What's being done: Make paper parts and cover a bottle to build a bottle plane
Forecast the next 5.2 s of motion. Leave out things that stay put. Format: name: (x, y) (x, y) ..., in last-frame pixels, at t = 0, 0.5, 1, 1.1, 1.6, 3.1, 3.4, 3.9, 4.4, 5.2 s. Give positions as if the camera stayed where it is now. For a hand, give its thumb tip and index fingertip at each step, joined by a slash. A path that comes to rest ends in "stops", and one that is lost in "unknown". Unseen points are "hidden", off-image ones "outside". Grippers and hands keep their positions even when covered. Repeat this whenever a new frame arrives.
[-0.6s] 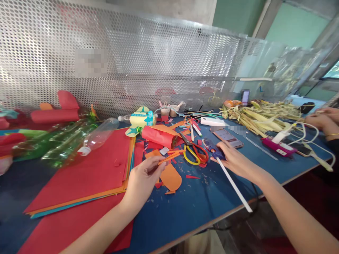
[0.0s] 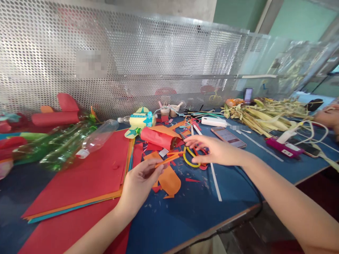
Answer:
narrow orange paper strip: (168, 160) (171, 163) (170, 165) (171, 165) (174, 171) (171, 165) (171, 165) (170, 165) (169, 166) (168, 170)
left hand: (164, 166)/(162, 164) (165, 169)/(164, 168) (165, 170)/(164, 169) (165, 171)/(165, 169) (169, 177)/(170, 172) (164, 166)/(164, 167) (166, 165)/(163, 165) (168, 167)/(165, 166) (165, 170)/(161, 170) (169, 169)/(173, 173)
right hand: (194, 160)/(186, 143) (177, 167)/(175, 162) (179, 165)/(177, 164) (179, 165)/(177, 164) (179, 172)/(177, 172) (178, 166)/(178, 165) (178, 165)/(182, 164) (178, 168)/(173, 165) (178, 165)/(176, 168) (173, 175)/(178, 174)

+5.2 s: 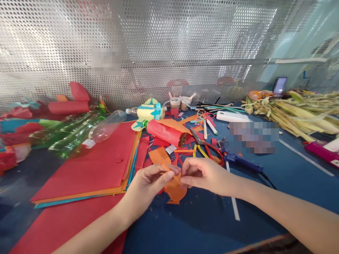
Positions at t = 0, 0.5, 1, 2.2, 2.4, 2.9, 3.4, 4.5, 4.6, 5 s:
scissors with yellow and red handles: (201, 149) (202, 151) (201, 147) (190, 174) (189, 179) (188, 181) (183, 181) (211, 135) (209, 136) (209, 139)
narrow orange paper strip: (173, 173) (169, 176) (165, 163) (154, 147) (156, 149) (160, 153) (161, 153) (179, 153) (179, 155) (180, 162)
narrow orange paper strip: (184, 151) (184, 151) (184, 151) (184, 151) (184, 151) (184, 151) (184, 151) (184, 151) (191, 150) (189, 158)
left hand: (174, 172)/(178, 176) (171, 168)/(172, 157) (167, 164)/(167, 157) (152, 149)/(155, 160) (155, 151)/(157, 163) (161, 157)/(157, 170) (161, 157)/(161, 166) (180, 157)/(184, 159) (185, 154)/(189, 157) (185, 152)/(191, 153)
right hand: (179, 179)/(185, 178) (201, 152)/(208, 153) (203, 148)/(204, 146) (196, 193)/(193, 189) (190, 213)/(196, 192) (185, 212)/(190, 188) (186, 209)/(188, 190) (198, 137)/(205, 144) (197, 138)/(205, 144) (196, 144)/(205, 141)

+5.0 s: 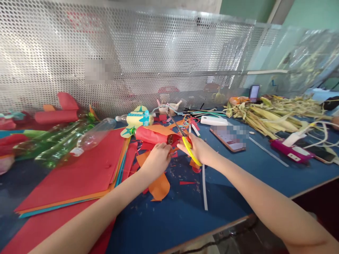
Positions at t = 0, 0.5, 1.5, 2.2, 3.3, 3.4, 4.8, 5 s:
scissors with yellow and red handles: (186, 142) (181, 149) (176, 155) (173, 178) (164, 181) (164, 180) (179, 147) (175, 146)
narrow orange paper strip: (163, 164) (163, 173) (161, 183) (139, 167) (137, 172) (137, 172) hidden hidden
narrow orange paper strip: (172, 159) (167, 170) (166, 181) (146, 165) (145, 171) (145, 170) hidden hidden
rounded orange paper piece: (142, 159) (142, 159) (142, 159) hidden hidden hidden (146, 167) (145, 168)
left hand: (170, 155)/(175, 156) (167, 165)/(172, 172) (172, 175)/(178, 179) (146, 163)/(157, 169) (147, 167)/(159, 174) (146, 167)/(158, 174) (144, 162)/(142, 160) (143, 162)/(141, 161)
right hand: (178, 147)/(186, 144) (171, 161)/(179, 154) (167, 165)/(177, 159) (171, 191)/(180, 182) (160, 191)/(177, 184) (160, 191)/(177, 183) (183, 148)/(185, 146) (173, 157)/(175, 156)

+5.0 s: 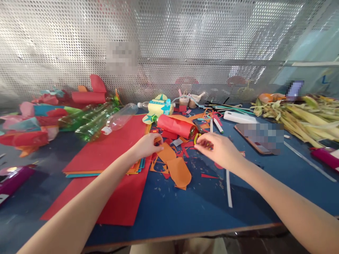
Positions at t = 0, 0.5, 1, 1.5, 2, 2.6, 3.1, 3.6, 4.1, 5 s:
narrow orange paper strip: hidden hidden hidden hidden hidden hidden (174, 150) (175, 141) (175, 134) (191, 141)
rounded orange paper piece: (179, 172) (181, 165) (190, 148) (190, 148) (191, 149) (191, 157) (188, 154) (185, 152) (185, 152) hidden
rounded orange paper piece: (166, 153) (166, 152) (166, 152) (166, 156) (166, 155) (167, 147) (191, 166) (194, 169) (192, 160) (199, 158)
left hand: (164, 148)/(162, 146) (162, 146)/(164, 142) (162, 146)/(164, 143) (165, 147)/(166, 141) (166, 149)/(163, 148) (165, 136)/(164, 137) (187, 144)/(190, 150) (164, 141)/(163, 141) (174, 139)/(176, 134) (191, 159)/(197, 143)
right hand: (196, 147)/(198, 147) (190, 169)/(184, 170) (203, 151)/(195, 154) (194, 152)/(190, 153) (198, 153)/(194, 145) (198, 154)/(194, 149) (192, 155)/(195, 154) (191, 156)/(193, 156) (193, 151)/(193, 151) (198, 145)/(198, 143)

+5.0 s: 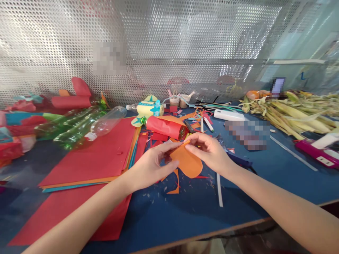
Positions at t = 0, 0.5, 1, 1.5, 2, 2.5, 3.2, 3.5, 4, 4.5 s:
rounded orange paper piece: (188, 160) (186, 158) (183, 157) (181, 157) (182, 157) (181, 162) (182, 158) stops
left hand: (178, 162)/(185, 144) (176, 154)/(182, 141) (174, 153)/(176, 147) (173, 150)/(173, 149) (175, 151)/(174, 150) (176, 150)/(174, 151) (174, 151)/(172, 145) (172, 151)/(172, 148) (170, 150)/(176, 149) (166, 150)/(176, 148)

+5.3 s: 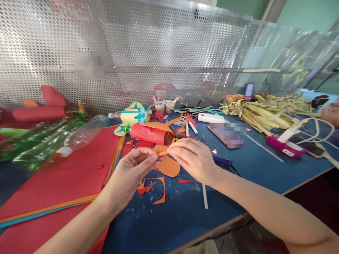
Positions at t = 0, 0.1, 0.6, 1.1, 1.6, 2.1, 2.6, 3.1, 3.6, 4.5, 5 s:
blue hot glue gun: (218, 159) (218, 159) (218, 159) (218, 159) (218, 159) (218, 159) (218, 159) (208, 155) (206, 202) stops
rounded orange paper piece: (161, 150) (161, 139) (157, 135) (161, 138) (160, 139) (155, 139) (157, 141) (159, 143) (163, 146) (174, 162) (171, 162)
left hand: (160, 156)/(153, 157) (158, 156)/(152, 156) (154, 155)/(150, 157) (160, 163)/(156, 157) (156, 162)/(155, 162) (151, 162)/(150, 163) (153, 162)/(152, 163) (155, 164)/(154, 164) (154, 167)/(157, 169) (154, 177)/(162, 177) (157, 176)/(163, 175)
right hand: (174, 153)/(166, 156) (172, 152)/(168, 150) (171, 155)/(174, 143) (170, 152)/(172, 152) (169, 155)/(172, 154) (176, 141)/(173, 140) (213, 159)/(216, 161) (214, 161)/(211, 153) (205, 200)/(195, 205) (202, 202)/(204, 222) (199, 197)/(200, 212)

